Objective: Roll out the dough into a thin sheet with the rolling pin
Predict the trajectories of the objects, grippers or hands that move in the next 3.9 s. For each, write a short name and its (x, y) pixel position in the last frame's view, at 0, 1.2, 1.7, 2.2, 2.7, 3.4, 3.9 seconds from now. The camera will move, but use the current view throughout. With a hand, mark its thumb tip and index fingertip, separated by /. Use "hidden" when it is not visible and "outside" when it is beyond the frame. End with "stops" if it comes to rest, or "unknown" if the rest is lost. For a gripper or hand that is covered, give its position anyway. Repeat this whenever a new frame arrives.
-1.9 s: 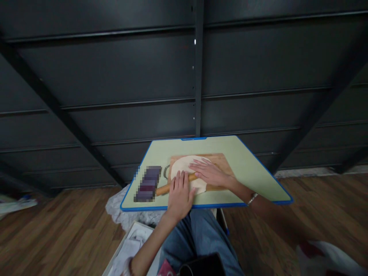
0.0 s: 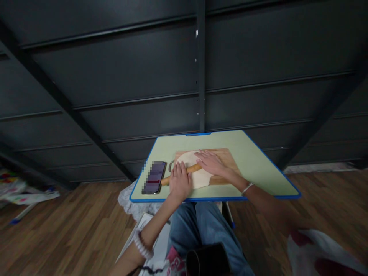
wooden rolling pin: (189, 170) (185, 162) (180, 158) (180, 153) (181, 155) (182, 160) (185, 165)
left hand: (189, 173)/(182, 162) (193, 159)/(185, 153) (188, 148)/(182, 151) (184, 143)/(181, 149) (185, 148)/(183, 151) (191, 162)/(186, 154) (197, 182)/(191, 164)
right hand: (198, 160)/(195, 154) (193, 152)/(192, 147) (189, 143)/(192, 147) (188, 143)/(190, 144) (188, 143)/(191, 146) (192, 158)/(193, 155) (194, 165)/(195, 162)

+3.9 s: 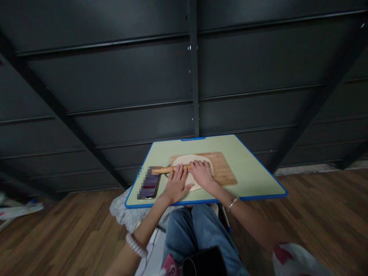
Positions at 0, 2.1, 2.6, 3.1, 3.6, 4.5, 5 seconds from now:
wooden rolling pin: (180, 169) (228, 157) (228, 157) (233, 156) (232, 155) (220, 157) (222, 155)
pale round dough sheet: (193, 170) hidden (197, 167) (212, 141) (201, 169) (195, 173) (200, 171)
right hand: (189, 169)/(190, 166) (228, 157)/(225, 161) (227, 157)/(224, 161) (234, 158)/(229, 161) (233, 158)/(229, 163) (219, 164)/(221, 166) (224, 166)/(223, 164)

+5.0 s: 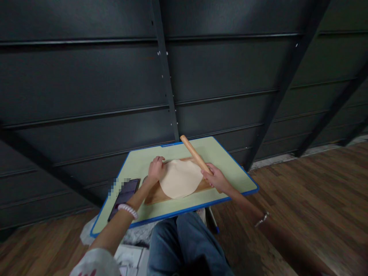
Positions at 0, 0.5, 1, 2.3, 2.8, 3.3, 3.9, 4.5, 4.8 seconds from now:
wooden rolling pin: (199, 159) (179, 174) (184, 170) (182, 167) (179, 176) (177, 185) (174, 175) (176, 166) (176, 166)
left hand: (165, 165)/(166, 161) (174, 192)/(176, 185) (181, 177)/(176, 165) (177, 165)/(180, 161) (172, 178)/(175, 173) (180, 205)/(175, 187) (172, 179)/(169, 167) (167, 160)/(163, 157) (164, 159)/(164, 157)
right hand: (201, 171)/(202, 168) (190, 181)/(188, 174) (188, 174)/(189, 163) (195, 171)/(197, 163) (203, 180)/(194, 174) (194, 175)/(188, 173) (172, 171)/(167, 166) (166, 157)/(166, 158) (167, 154)/(168, 156)

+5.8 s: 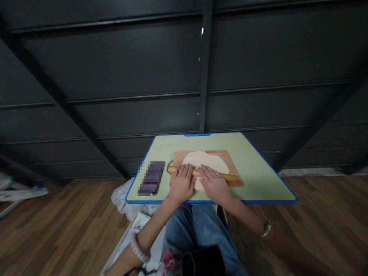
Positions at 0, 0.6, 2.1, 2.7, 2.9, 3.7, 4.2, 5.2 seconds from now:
wooden rolling pin: (202, 174) (201, 172) (200, 158) (201, 163) (201, 166) (203, 175) (203, 175) (202, 172)
left hand: (194, 178)/(193, 167) (199, 178)/(195, 165) (199, 155)/(199, 151) (198, 161)/(197, 159) (200, 167)/(198, 163) (197, 191)/(200, 172) (198, 186)/(200, 174) (193, 163)/(197, 164)
right hand: (201, 179)/(198, 168) (203, 182)/(200, 168) (202, 151)/(202, 153) (202, 161)/(202, 158) (202, 167)/(205, 165) (212, 190)/(206, 174) (212, 185)/(207, 175) (212, 165)/(209, 166)

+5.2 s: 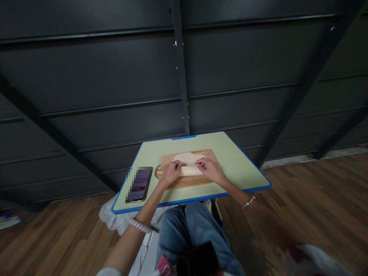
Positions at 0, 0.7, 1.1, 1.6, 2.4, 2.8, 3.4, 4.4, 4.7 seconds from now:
wooden rolling pin: (189, 172) (188, 172) (188, 171) (189, 174) (211, 153) (229, 162) (235, 167) (190, 174) (190, 170)
pale round dough sheet: (190, 164) (189, 163) (189, 163) (191, 164) (192, 167) (197, 154) (196, 167) (187, 168) (187, 168)
left hand: (180, 164)/(184, 165) (198, 175)/(194, 169) (198, 174)/(194, 171) (198, 178)/(196, 174) (196, 181)/(198, 170) (196, 143)/(198, 145) (183, 158)/(186, 154) (178, 179)/(181, 170) (183, 171)/(178, 162)
right hand: (198, 164)/(195, 165) (200, 162)/(195, 165) (203, 160)/(200, 163) (201, 171)/(197, 170) (222, 166)/(218, 163) (238, 180)/(231, 176) (244, 182)/(237, 182) (206, 176)/(199, 172) (197, 172)/(190, 163)

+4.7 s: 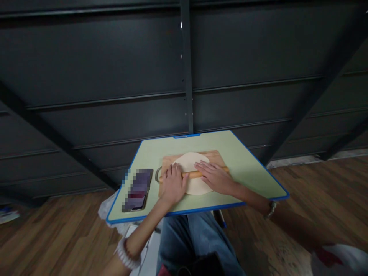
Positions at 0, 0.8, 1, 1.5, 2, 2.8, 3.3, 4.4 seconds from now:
wooden rolling pin: (194, 174) (191, 159) (191, 161) (194, 174) (193, 178) (178, 163) (178, 164) (192, 173)
left hand: (187, 175)/(181, 165) (178, 146)/(176, 146) (177, 154)/(174, 151) (183, 175)/(179, 165) (189, 195)/(185, 179) (173, 167)/(167, 159) (176, 169)/(170, 160) (193, 193)/(186, 174)
right hand: (202, 177)/(194, 167) (190, 146)/(191, 144) (192, 152)/(192, 149) (199, 179)/(194, 170) (207, 182)/(203, 168) (177, 146)/(176, 145) (179, 146)/(179, 145) (211, 172)/(206, 163)

